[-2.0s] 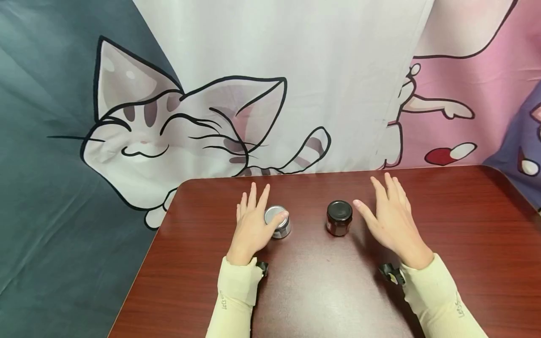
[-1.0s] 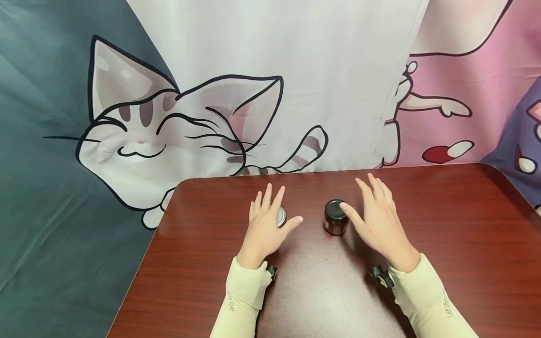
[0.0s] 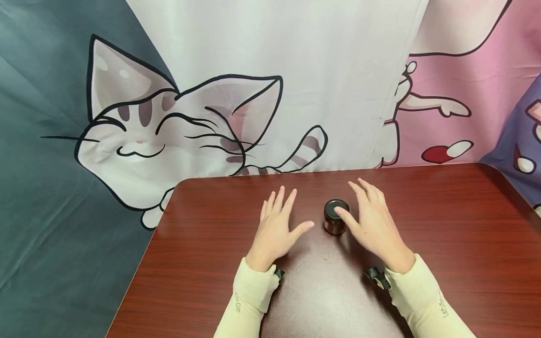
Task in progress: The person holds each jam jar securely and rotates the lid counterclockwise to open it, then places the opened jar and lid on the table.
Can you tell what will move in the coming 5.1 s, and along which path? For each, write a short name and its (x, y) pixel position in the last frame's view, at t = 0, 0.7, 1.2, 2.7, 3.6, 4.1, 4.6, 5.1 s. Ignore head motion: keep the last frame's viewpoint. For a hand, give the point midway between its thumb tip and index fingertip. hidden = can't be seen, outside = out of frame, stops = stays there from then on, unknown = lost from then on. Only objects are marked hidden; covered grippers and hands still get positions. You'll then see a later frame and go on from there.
right hand: (344, 196) (340, 199) (338, 200) (334, 204) stops

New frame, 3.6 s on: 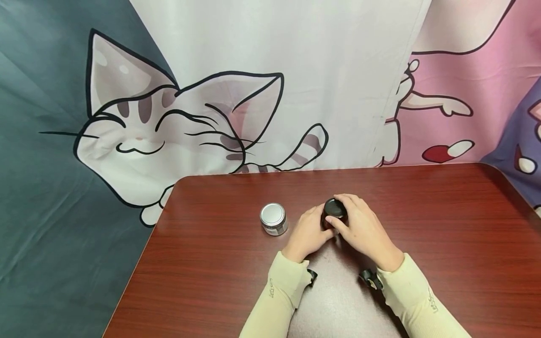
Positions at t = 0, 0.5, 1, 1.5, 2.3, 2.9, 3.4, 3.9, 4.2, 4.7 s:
right hand: (332, 208) (333, 207) (333, 207) (332, 207) (333, 203) (335, 200) stops

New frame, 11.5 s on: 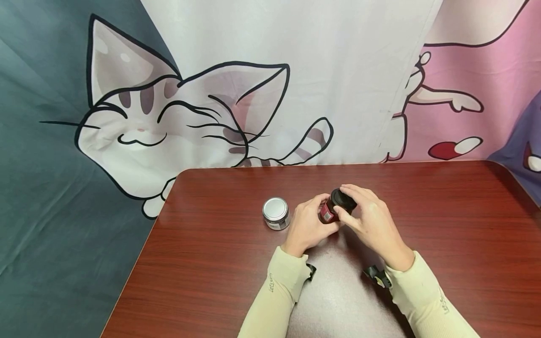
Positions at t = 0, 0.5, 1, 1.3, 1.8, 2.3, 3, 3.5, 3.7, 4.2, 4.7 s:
black jar lid with white inside: (344, 199) (344, 200) (346, 198) (346, 198) (348, 198) (350, 198) (352, 196) (354, 193) stops
right hand: (339, 199) (340, 199) (341, 197) (342, 197) (343, 196) (342, 195) (347, 193) (351, 190) (352, 189) stops

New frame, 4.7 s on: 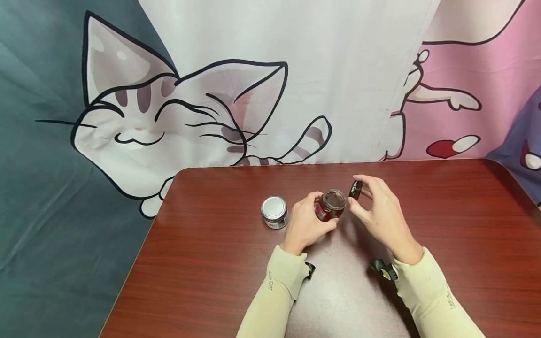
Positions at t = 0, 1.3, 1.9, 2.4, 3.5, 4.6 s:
black jar lid with white inside: (356, 191) (355, 197) (354, 201) (352, 203) (350, 207) (347, 210)
right hand: (354, 189) (353, 195) (352, 199) (352, 201) (351, 205) (349, 209)

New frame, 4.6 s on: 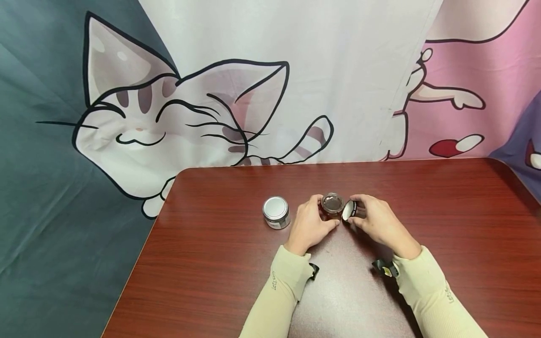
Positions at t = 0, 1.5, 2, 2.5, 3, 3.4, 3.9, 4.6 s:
left hand: (332, 211) (332, 210) (331, 210) (330, 211) (331, 211) (330, 211) (331, 205) (328, 196)

